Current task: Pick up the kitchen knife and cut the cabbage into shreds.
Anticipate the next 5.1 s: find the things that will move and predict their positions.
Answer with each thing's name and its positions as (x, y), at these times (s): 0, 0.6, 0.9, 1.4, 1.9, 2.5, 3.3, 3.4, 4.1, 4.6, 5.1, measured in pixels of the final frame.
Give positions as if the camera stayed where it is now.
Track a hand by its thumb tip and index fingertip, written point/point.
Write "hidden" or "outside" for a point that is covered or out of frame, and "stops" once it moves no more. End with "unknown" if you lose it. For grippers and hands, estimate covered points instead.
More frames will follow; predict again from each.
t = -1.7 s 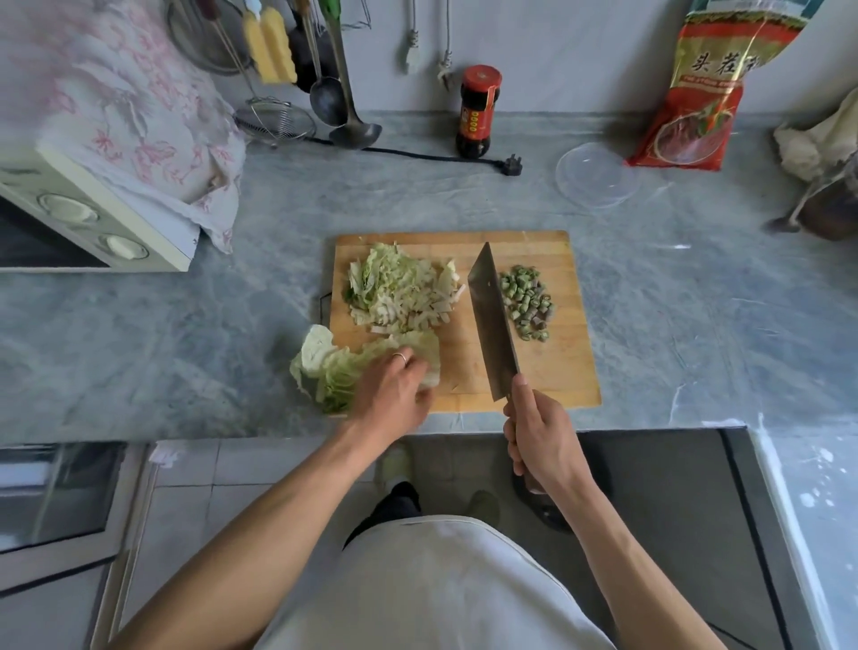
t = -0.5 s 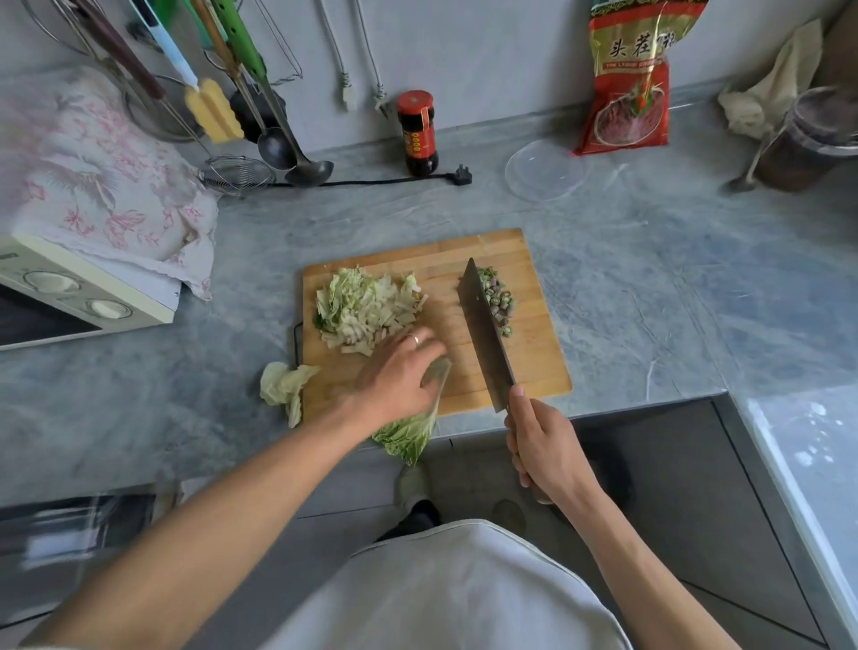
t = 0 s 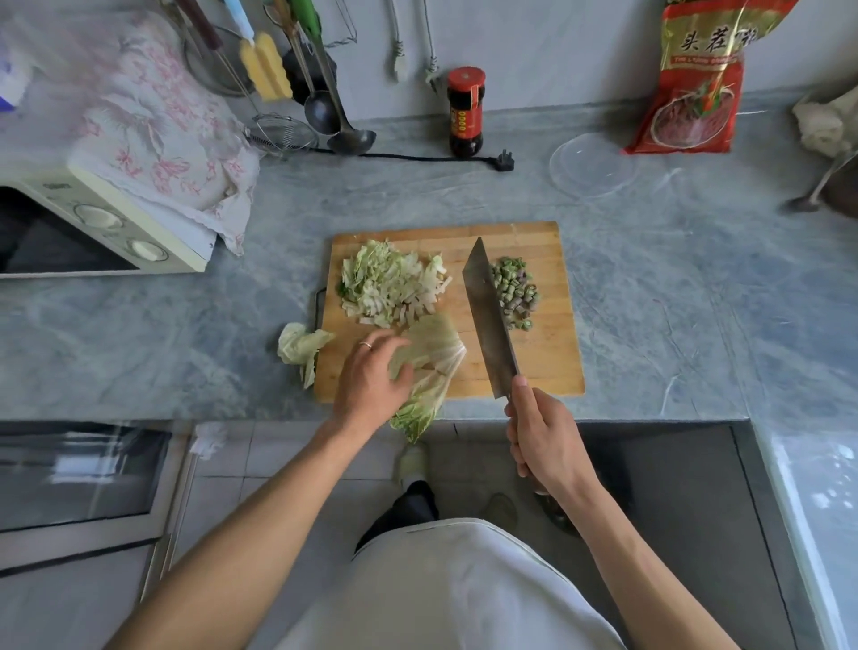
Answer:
kitchen cleaver: (496, 339) (428, 306) (456, 309) (498, 345) (495, 337) (474, 306) (479, 288) (483, 285) (518, 297) (497, 320) (500, 330)
large cabbage leaf: (428, 375) (408, 373) (408, 373) (441, 351) (413, 385) (413, 385) (413, 385) (413, 385) (413, 385) (422, 382) (436, 379)
small pale cabbage leaf: (303, 347) (331, 331) (307, 344) (333, 358) (360, 341) (411, 342) (420, 341) (425, 342) (447, 345) (436, 337) (440, 336)
left hand: (406, 365)/(407, 343) (327, 349)/(333, 332) (370, 347)/(368, 333) (450, 358)/(435, 343) (366, 336)/(363, 330) (388, 367)/(392, 352) (402, 350)/(402, 350) (414, 345)/(406, 340) (443, 349)/(460, 325) (424, 332)/(418, 325) (432, 352)/(419, 325)
right hand: (517, 373)/(505, 419) (450, 334)/(455, 386) (478, 340)/(475, 387) (518, 374)/(517, 426) (512, 368)/(504, 412) (455, 367)/(484, 388) (453, 355)/(471, 356) (459, 355)/(475, 354) (489, 367)/(509, 375) (487, 379)/(506, 402) (496, 388)/(519, 410)

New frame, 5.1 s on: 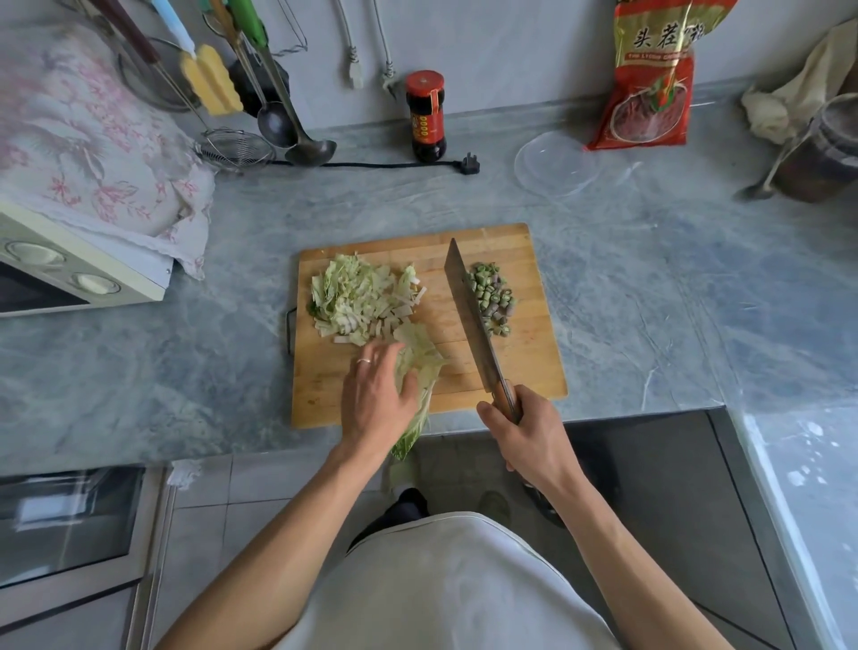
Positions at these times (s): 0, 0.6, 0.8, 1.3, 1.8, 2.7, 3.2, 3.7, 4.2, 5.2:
kitchen cleaver: (480, 342) (472, 347) (476, 344) (470, 346) (467, 351) (452, 359) (438, 370) (421, 376) (414, 375) (428, 361)
large cabbage leaf: (420, 399) (407, 409) (387, 407) (361, 394) (377, 396) (411, 379) (414, 378) (404, 375) (406, 380) (397, 394)
small pale cabbage leaf: (420, 352) (411, 356) (397, 359) (395, 360) (405, 357) (418, 349) hidden hidden hidden hidden
left hand: (413, 369)/(398, 342) (422, 372)/(392, 355) (407, 377)/(368, 339) (396, 372)/(370, 323) (397, 368)/(375, 326) (414, 357)/(404, 340) (403, 376)/(406, 346) (411, 372)/(409, 351) (408, 371)/(418, 356) (405, 379)/(418, 355)
right hand: (481, 403)/(506, 422) (475, 408)/(498, 425) (478, 407)/(500, 424) (472, 407)/(493, 429) (470, 410)/(492, 433) (466, 390)/(469, 436) (458, 405)/(465, 452) (437, 411)/(444, 461) (420, 420)/(425, 456) (433, 389)/(425, 429)

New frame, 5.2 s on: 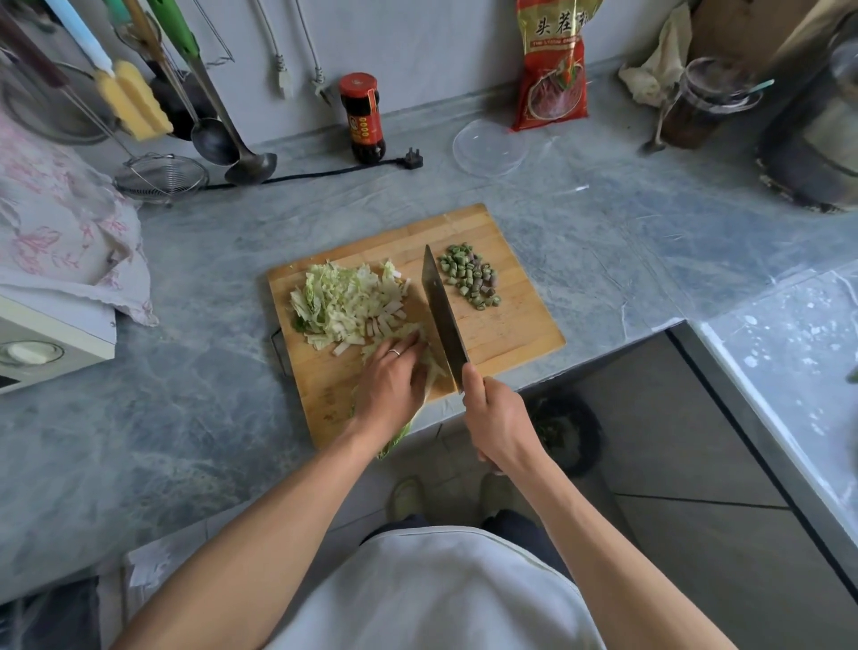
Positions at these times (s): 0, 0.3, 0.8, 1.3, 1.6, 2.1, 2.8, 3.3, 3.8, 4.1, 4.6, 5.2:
kitchen cleaver: (450, 338) (461, 328) (455, 351) (452, 358) (448, 354) (446, 341) (446, 360) (447, 356) (450, 356) (441, 362) (431, 357) (442, 356)
left hand: (419, 368)/(424, 342) (432, 370)/(435, 344) (433, 374)/(432, 341) (434, 366)/(433, 352) (432, 364)/(440, 352) (430, 369)/(440, 352) (435, 370)/(432, 352) (431, 371)/(429, 363) (428, 367)/(423, 371) (426, 370)/(425, 366) (429, 370)/(433, 365) (424, 371)/(421, 367)
right hand: (466, 360)/(461, 404) (477, 358)/(480, 403) (478, 385)/(484, 438) (468, 393)/(474, 443) (465, 389)/(475, 444) (463, 364)/(456, 411) (463, 395)/(471, 445) (461, 390)/(456, 439) (469, 388)/(476, 445) (461, 398)/(467, 449) (451, 390)/(455, 440) (463, 384)/(467, 440)

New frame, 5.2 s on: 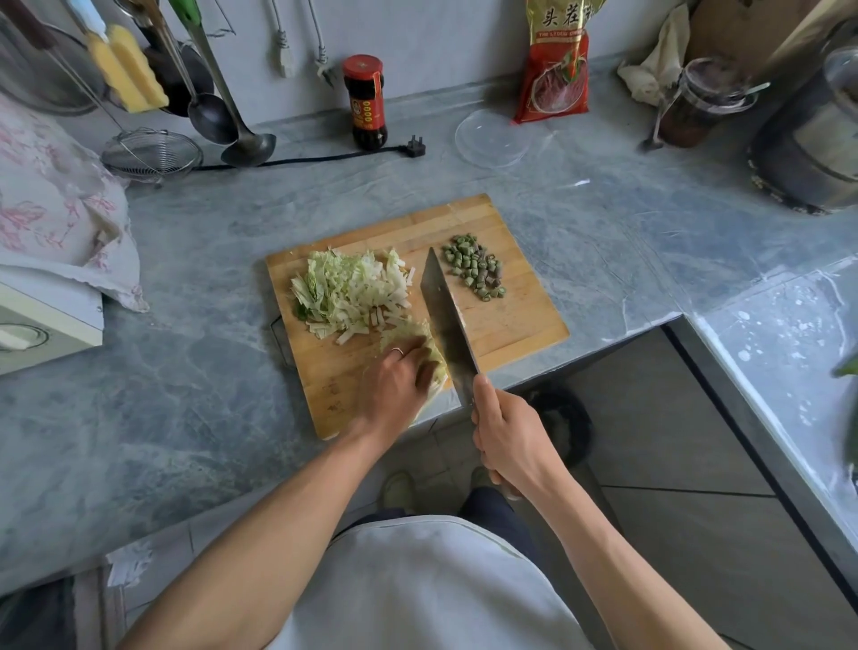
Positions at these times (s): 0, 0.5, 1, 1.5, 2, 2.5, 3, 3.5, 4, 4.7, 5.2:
kitchen cleaver: (456, 344) (450, 357) (448, 355) (467, 354) (454, 366) (440, 365) (437, 354) (443, 347) (456, 332) (457, 349) (487, 334)
large cabbage leaf: (429, 359) (431, 364) (414, 339) (422, 346) (439, 380) (432, 375) (427, 371) (422, 363) (418, 370) (416, 389) (417, 393)
left hand: (431, 360)/(426, 357) (421, 362)/(425, 352) (428, 360)/(430, 354) (423, 362)/(426, 352) (424, 358)/(416, 355) (416, 363)/(416, 357) (416, 361)/(416, 354) (412, 370)/(414, 357) (412, 368)/(414, 353) (420, 349)/(368, 331) (432, 355)/(404, 324)
right hand: (478, 372)/(480, 429) (474, 393)/(479, 445) (467, 385)/(468, 439) (486, 383)/(478, 438) (478, 399)/(482, 452) (467, 401)/(475, 453) (454, 387)/(456, 441) (468, 376)/(465, 432) (480, 358)/(482, 412) (485, 372)/(486, 429) (515, 361)/(514, 420)

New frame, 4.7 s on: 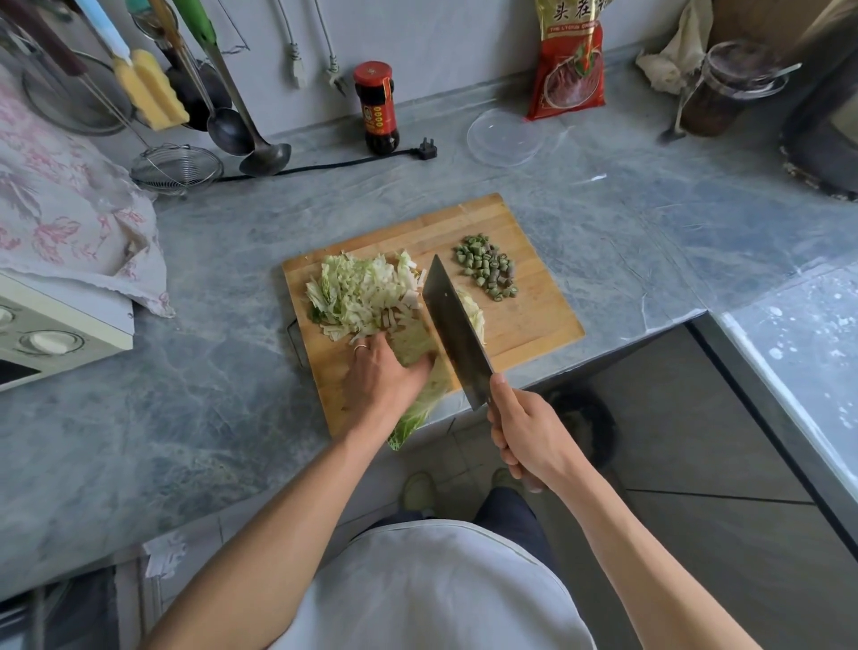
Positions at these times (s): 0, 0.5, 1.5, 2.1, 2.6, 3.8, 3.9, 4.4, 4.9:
kitchen cleaver: (465, 350) (494, 335) (526, 321) (503, 308) (549, 326) (507, 334) (504, 337) (518, 336) (546, 327)
large cabbage leaf: (420, 390) (422, 393) (428, 377) (428, 377) (428, 377) (433, 378) (442, 385) (430, 394) (441, 389)
left hand: (430, 350)/(380, 333) (443, 356)/(415, 326) (447, 306)/(464, 289) (433, 294)/(443, 271) (492, 374)/(497, 345) (429, 335)/(419, 324) (437, 351)/(428, 340) (427, 363)/(441, 348) (425, 358)/(435, 346)
right hand: (493, 373)/(495, 430) (523, 361)/(522, 421) (548, 347)/(535, 404) (531, 334)/(525, 392) (570, 357)/(555, 410) (534, 361)/(529, 417) (531, 363)/(528, 421) (546, 362)/(545, 421) (572, 356)/(569, 415)

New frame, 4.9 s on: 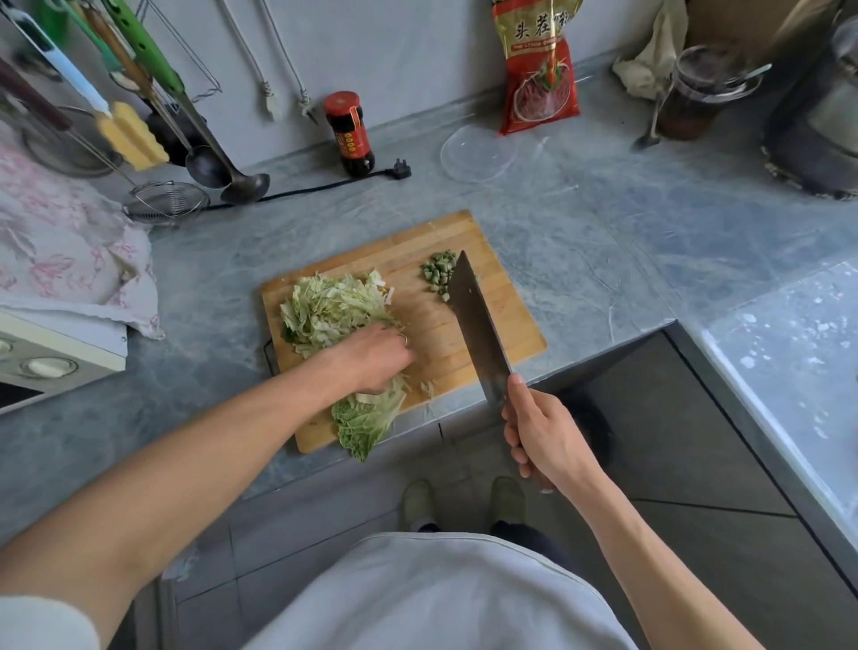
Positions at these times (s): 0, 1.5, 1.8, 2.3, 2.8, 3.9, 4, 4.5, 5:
kitchen cleaver: (487, 344) (435, 348) (415, 350) (416, 343) (426, 329) (406, 337) (407, 333) (409, 331) (414, 334)
large cabbage leaf: (370, 409) (388, 365) (383, 368) (393, 365) (394, 360) (387, 368) (387, 366) (383, 369) (375, 373)
left hand: (386, 374)/(397, 362) (407, 378)/(417, 339) (407, 370)/(419, 336) (414, 381)/(420, 344) (404, 375)/(416, 342) (411, 380)/(409, 348) (408, 380)/(410, 350) (409, 379)/(415, 354) (406, 380)/(408, 347)
right hand: (510, 373)/(510, 430) (451, 380)/(461, 436) (431, 383)/(440, 436) (432, 375)/(440, 426) (440, 351)/(440, 398) (419, 372)/(429, 419) (421, 367)/(428, 416) (418, 357)/(425, 404) (427, 358)/(432, 401)

